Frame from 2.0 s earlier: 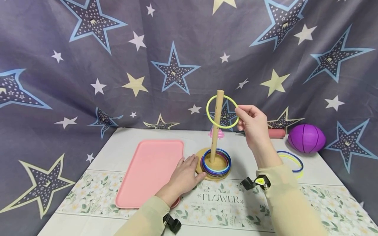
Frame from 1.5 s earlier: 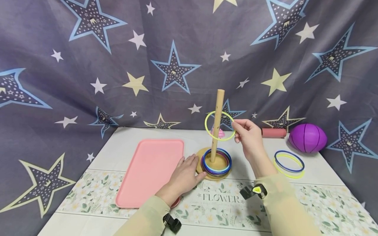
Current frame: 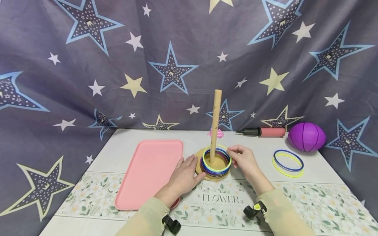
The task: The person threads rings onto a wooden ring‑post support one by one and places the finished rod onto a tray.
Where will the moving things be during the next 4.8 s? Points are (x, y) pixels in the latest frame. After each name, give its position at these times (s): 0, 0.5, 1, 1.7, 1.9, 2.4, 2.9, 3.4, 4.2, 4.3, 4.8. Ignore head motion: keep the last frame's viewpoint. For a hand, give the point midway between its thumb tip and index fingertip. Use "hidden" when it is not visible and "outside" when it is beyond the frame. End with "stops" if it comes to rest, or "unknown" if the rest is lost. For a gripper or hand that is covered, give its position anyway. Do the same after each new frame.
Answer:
right hand: (223, 150) (223, 152) (223, 151) (238, 147) (246, 147) (269, 151) (289, 155) (296, 159) (296, 162) stops

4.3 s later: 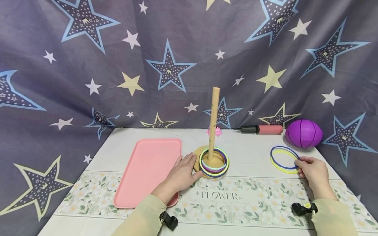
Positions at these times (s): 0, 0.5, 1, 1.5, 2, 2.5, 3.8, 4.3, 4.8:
dark blue ring: (285, 157) (286, 160) (285, 160) (285, 153) (278, 139) (265, 120) (225, 101) (220, 111) (219, 130)
right hand: (293, 160) (294, 160) (293, 158) (292, 150) (285, 135) (272, 115) (233, 97) (229, 106) (226, 126)

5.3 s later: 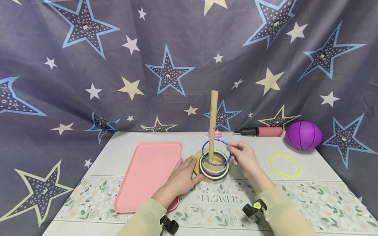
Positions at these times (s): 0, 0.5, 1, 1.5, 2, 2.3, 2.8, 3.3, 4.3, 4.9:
right hand: (223, 146) (223, 151) (228, 149) (249, 147) (268, 149) (278, 150) (291, 155) (294, 158) (292, 162) (292, 165)

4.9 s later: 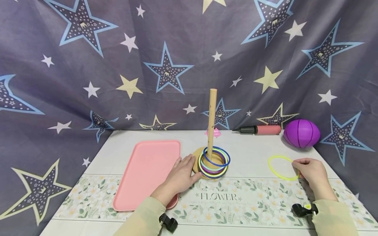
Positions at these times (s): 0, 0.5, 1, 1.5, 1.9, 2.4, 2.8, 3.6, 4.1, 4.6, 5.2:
yellow ring: (283, 168) (286, 169) (286, 165) (279, 154) (273, 144) (263, 129) (252, 117) (230, 100) (221, 101) (218, 109) (215, 125)
right hand: (290, 163) (289, 162) (291, 157) (283, 146) (279, 136) (270, 121) (259, 111) (239, 94) (230, 95) (226, 104) (222, 119)

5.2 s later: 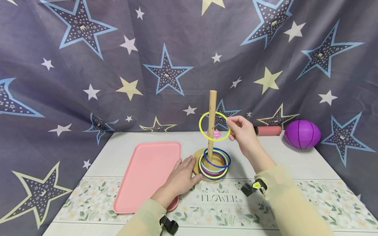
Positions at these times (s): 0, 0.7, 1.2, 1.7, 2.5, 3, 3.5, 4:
yellow ring: (215, 126) (217, 141) (218, 151) (218, 154) stops
right hand: (222, 120) (224, 135) (224, 144) (224, 147) (223, 149) (224, 142) (213, 137) (207, 136)

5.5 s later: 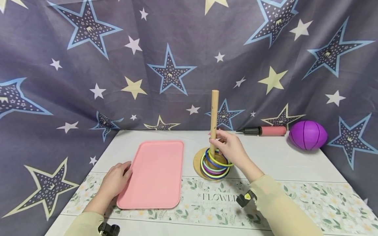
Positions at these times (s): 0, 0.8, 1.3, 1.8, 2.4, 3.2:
light green ring: (215, 165) (209, 159) (195, 158) (178, 160) (165, 163) hidden
dark blue ring: (217, 159) (212, 154) (198, 152) (181, 154) (167, 158) hidden
yellow ring: (221, 157) (216, 150) (202, 149) (185, 152) (171, 154) hidden
wooden ring post with round base: (213, 138) (209, 129) (194, 127) (175, 130) (161, 135) hidden
right hand: (205, 137) (201, 130) (186, 128) (168, 130) (154, 135) unknown

